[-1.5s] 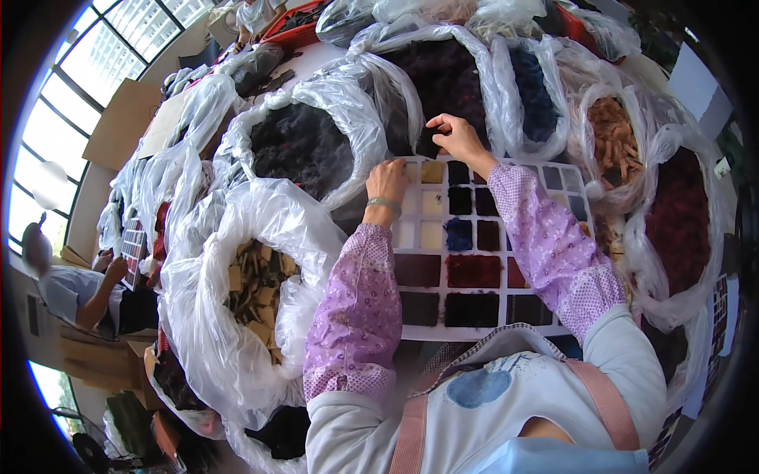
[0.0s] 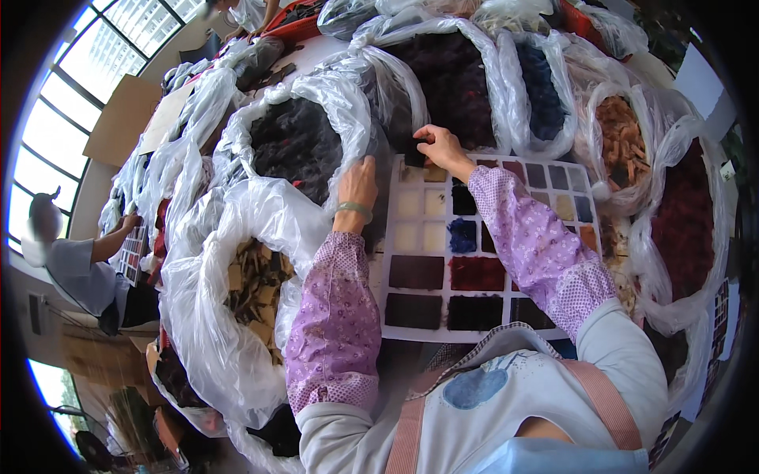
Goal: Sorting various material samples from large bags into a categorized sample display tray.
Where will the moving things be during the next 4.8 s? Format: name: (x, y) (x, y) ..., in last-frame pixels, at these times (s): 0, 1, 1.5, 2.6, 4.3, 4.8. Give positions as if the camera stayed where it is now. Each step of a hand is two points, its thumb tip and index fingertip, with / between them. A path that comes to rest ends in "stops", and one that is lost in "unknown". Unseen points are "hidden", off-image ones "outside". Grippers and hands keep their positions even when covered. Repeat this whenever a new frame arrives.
small black fabric swatch: (414, 152) (404, 170) (403, 175) (405, 175) (397, 175) (397, 175)
left hand: (370, 173)/(371, 170) (369, 186)/(374, 184) (396, 193)/(395, 167) (390, 190)/(390, 190) (248, 143)/(239, 136) (261, 158)/(259, 144)
right hand: (419, 147)/(415, 137) (408, 160)/(407, 152) (414, 174)/(406, 161) (419, 175)/(412, 175) (482, 95)/(470, 85) (432, 202)/(423, 195)

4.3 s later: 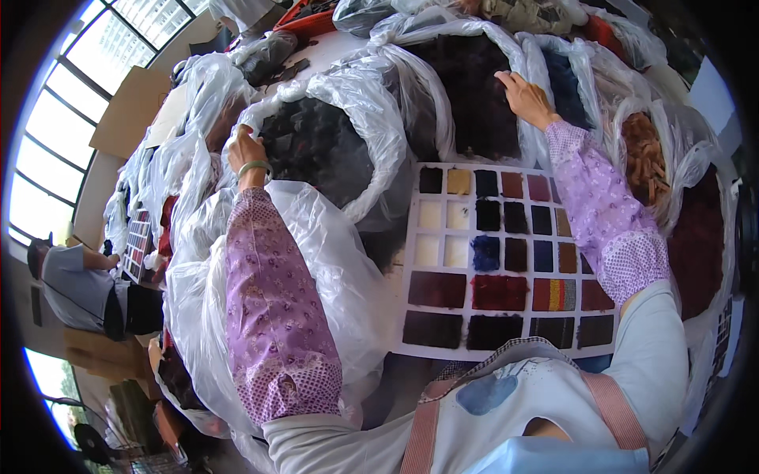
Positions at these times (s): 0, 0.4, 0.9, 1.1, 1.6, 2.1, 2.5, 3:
dark purple fuzzy swatch: hidden (446, 227) (457, 219) (460, 214) (455, 226) (456, 215) (459, 222) hidden
dark gray rectangular swatch: hidden (274, 154) (352, 192) (357, 196) (410, 217) (396, 211) (402, 210) hidden
left hand: (263, 140)/(254, 133) (278, 159)/(276, 144) (340, 193)/(340, 172) (343, 194)/(343, 172) (392, 211)/(399, 190) (381, 207)/(385, 187) (383, 204)/(388, 186) (321, 158)/(297, 135)
right hand: (511, 103)/(499, 92) (459, 215)/(450, 208) (468, 221)/(461, 210) (466, 216)/(461, 196) (468, 215)/(449, 209) (463, 220)/(458, 207) (415, 201)/(412, 186) (427, 207)/(423, 194)

